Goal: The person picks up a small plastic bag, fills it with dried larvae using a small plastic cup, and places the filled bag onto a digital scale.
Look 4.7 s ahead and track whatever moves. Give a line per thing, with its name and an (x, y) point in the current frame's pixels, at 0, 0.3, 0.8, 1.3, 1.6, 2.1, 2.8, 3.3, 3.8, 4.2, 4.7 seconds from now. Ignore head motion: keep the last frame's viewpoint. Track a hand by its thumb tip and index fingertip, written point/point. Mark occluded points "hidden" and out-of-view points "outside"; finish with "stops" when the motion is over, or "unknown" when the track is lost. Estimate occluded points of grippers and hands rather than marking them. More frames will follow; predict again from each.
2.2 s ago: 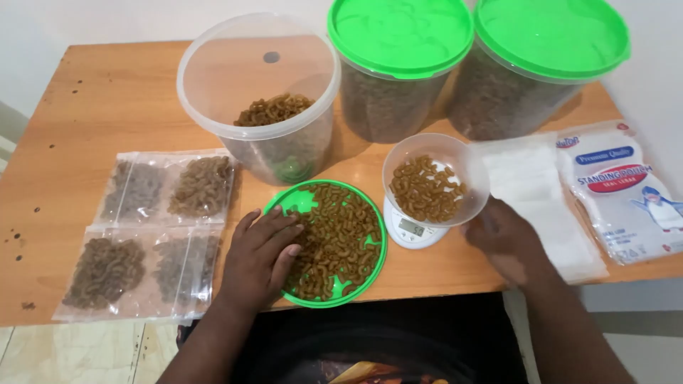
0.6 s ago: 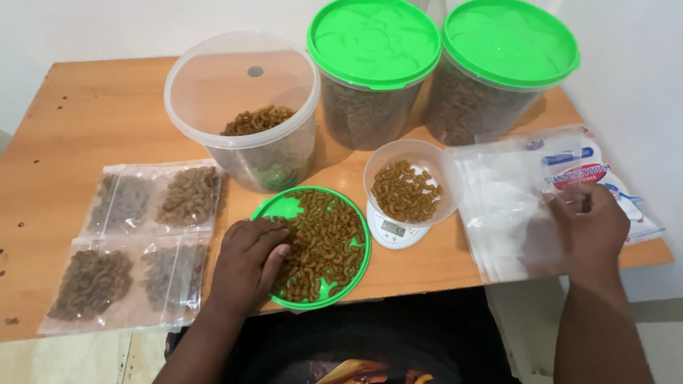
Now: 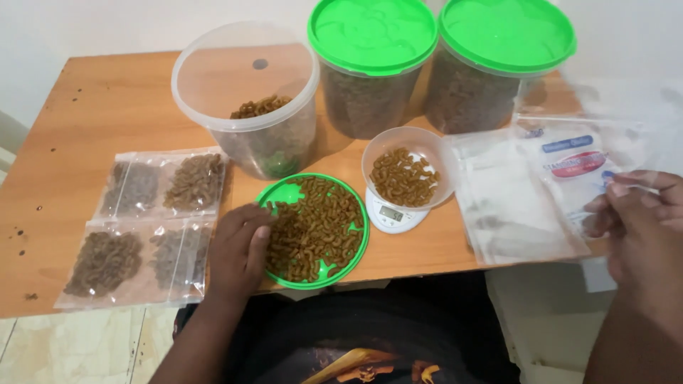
clear plastic zip pouch: (585, 194) (456, 213) (384, 256) (360, 251) (362, 268) (366, 283) (368, 275) (360, 270) (361, 297) (341, 301) (285, 283)
left hand: (262, 227)/(275, 218) (367, 314)/(365, 253) (311, 282)/(331, 261) (299, 287)/(291, 238) (293, 290)/(302, 278) (294, 297)/(301, 285) (296, 297)/(302, 294) (284, 290)/(289, 297) (278, 286)/(254, 255) outside/(347, 367) outside/(354, 352)
right hand: (614, 180)/(623, 177) (497, 239)/(504, 229) (461, 273)/(450, 241) (454, 275)/(445, 265) (429, 308)/(414, 279) (419, 294)/(415, 283) (421, 286)/(420, 275) (436, 267)/(425, 266) (427, 301)/(431, 301) (373, 339)/(387, 328) outside/(358, 353)

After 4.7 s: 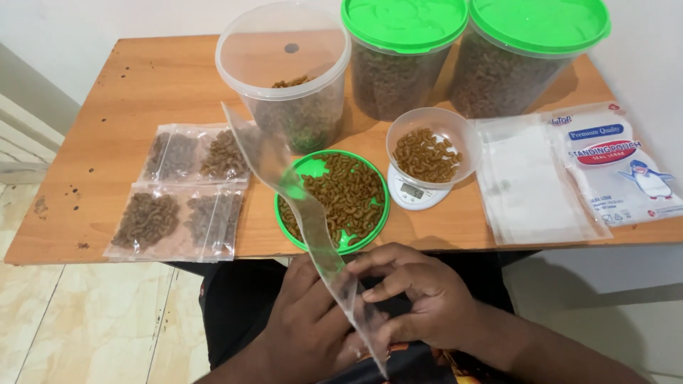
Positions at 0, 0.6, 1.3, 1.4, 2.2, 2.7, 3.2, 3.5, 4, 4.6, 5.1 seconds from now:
clear plastic zip pouch: (307, 229) (311, 226) (340, 222) (346, 221) (401, 239) (419, 261) (416, 237) (421, 238) (386, 247) (377, 245) (351, 237)
left hand: (378, 330)/(365, 300) (374, 320)/(367, 303) (370, 304)/(364, 293) (372, 299)/(362, 299) (353, 282)/(356, 274) (354, 287)/(357, 270) (371, 292)/(360, 295) (365, 295)/(357, 306) (367, 301)/(349, 308) (363, 309)/(364, 306) (401, 337)/(391, 306)
right hand: (381, 340)/(369, 301) (378, 333)/(372, 289) (380, 288)/(358, 269) (378, 289)/(357, 265) (354, 302)/(350, 279) (360, 286)/(363, 283) (378, 285)/(391, 297) (376, 288)/(384, 297) (377, 285)/(376, 255) (384, 274)/(378, 260) (389, 278)/(374, 252)

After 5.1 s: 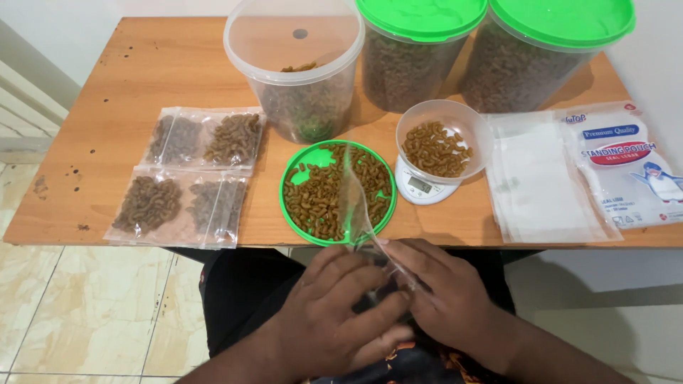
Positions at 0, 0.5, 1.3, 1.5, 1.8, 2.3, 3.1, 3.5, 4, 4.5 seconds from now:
clear plastic zip pouch: (363, 229) (367, 235) (383, 270) (386, 254) (383, 264) (361, 235) (361, 246) (360, 251) (365, 252) (342, 227)
left hand: (412, 333)/(403, 302) (414, 308)/(440, 278) (353, 292)/(343, 208) (294, 235)/(299, 209) (285, 239)/(288, 222) (393, 309)/(413, 216) (372, 289)/(409, 204) (377, 300)/(403, 221) (389, 320)/(425, 229) (389, 256)/(392, 197)
right hand: (399, 273)/(384, 245) (388, 280)/(379, 253) (416, 278)/(390, 256) (433, 265)/(417, 239) (436, 254)/(425, 228) (409, 245)/(407, 223) (416, 226)/(413, 190) (406, 236)/(410, 221) (416, 228)/(410, 219) (414, 223)/(433, 191)

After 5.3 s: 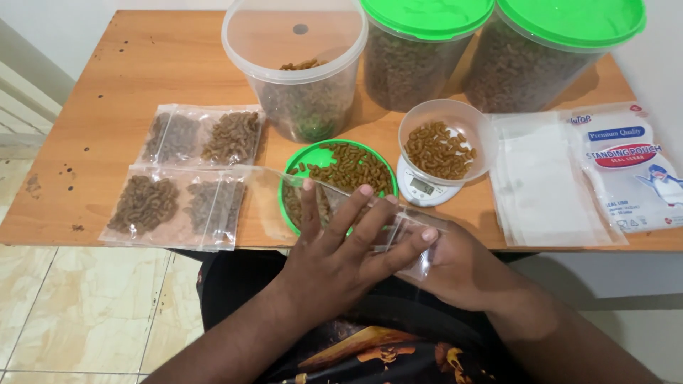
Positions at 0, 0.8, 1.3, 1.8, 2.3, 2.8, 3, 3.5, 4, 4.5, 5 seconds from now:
clear plastic zip pouch: (344, 222) (338, 186) (357, 188) (384, 197) (381, 210) (391, 202) (392, 200) (371, 189) (346, 150) (374, 129) (417, 98)
left hand: (397, 243)/(431, 234) (395, 234)/(401, 154) (420, 206)/(448, 191) (404, 244)/(401, 181) (283, 174)/(285, 195) (311, 242)/(290, 237) (305, 236)/(279, 244) (391, 263)/(423, 186) (394, 199)/(398, 116) (381, 186)/(397, 76) (403, 156)/(452, 61)
right hand: (387, 267)/(367, 245) (420, 222)/(393, 197) (397, 223)/(376, 188) (394, 221)/(368, 174) (405, 232)/(381, 175) (426, 212)/(391, 167) (421, 206)/(392, 164) (402, 221)/(383, 177) (449, 191)/(421, 161) (547, 155)/(538, 141) (522, 155)/(515, 144)

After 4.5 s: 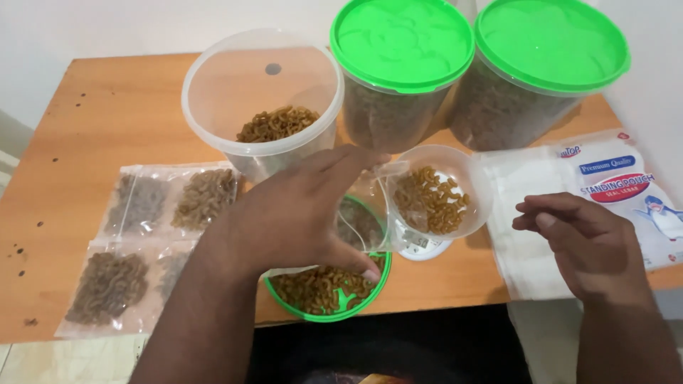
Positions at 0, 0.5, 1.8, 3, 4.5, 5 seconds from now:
clear plastic zip pouch: (357, 219) (405, 201) (416, 201) (419, 196) (406, 198) (408, 187)
left hand: (370, 283)/(379, 160) (395, 279)/(438, 152) (393, 254)/(445, 169) (415, 250)/(443, 155) (373, 239)/(429, 160) (383, 232)/(429, 146)
right hand: (540, 219)/(529, 203) (514, 218)/(505, 206) (460, 225)/(467, 174) (433, 241)/(438, 207) (420, 219)/(426, 198) (437, 202)/(422, 191)

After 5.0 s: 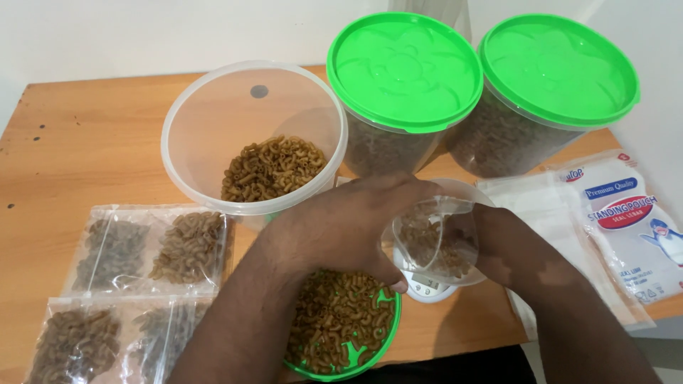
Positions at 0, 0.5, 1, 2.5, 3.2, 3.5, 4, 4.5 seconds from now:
left hand: (393, 290)/(439, 189) (396, 289)/(440, 186) (402, 290)/(443, 187) (410, 281)/(429, 178) (407, 280)/(434, 182) (408, 280)/(432, 181) (407, 290)/(435, 186) (406, 286)/(435, 184)
right hand: (446, 242)/(428, 227) (465, 225)/(463, 223) (486, 235)/(489, 224) (445, 247)/(448, 247) (458, 247)/(452, 241) (480, 222)/(470, 212) (473, 242)/(463, 228) (465, 242)/(461, 221)

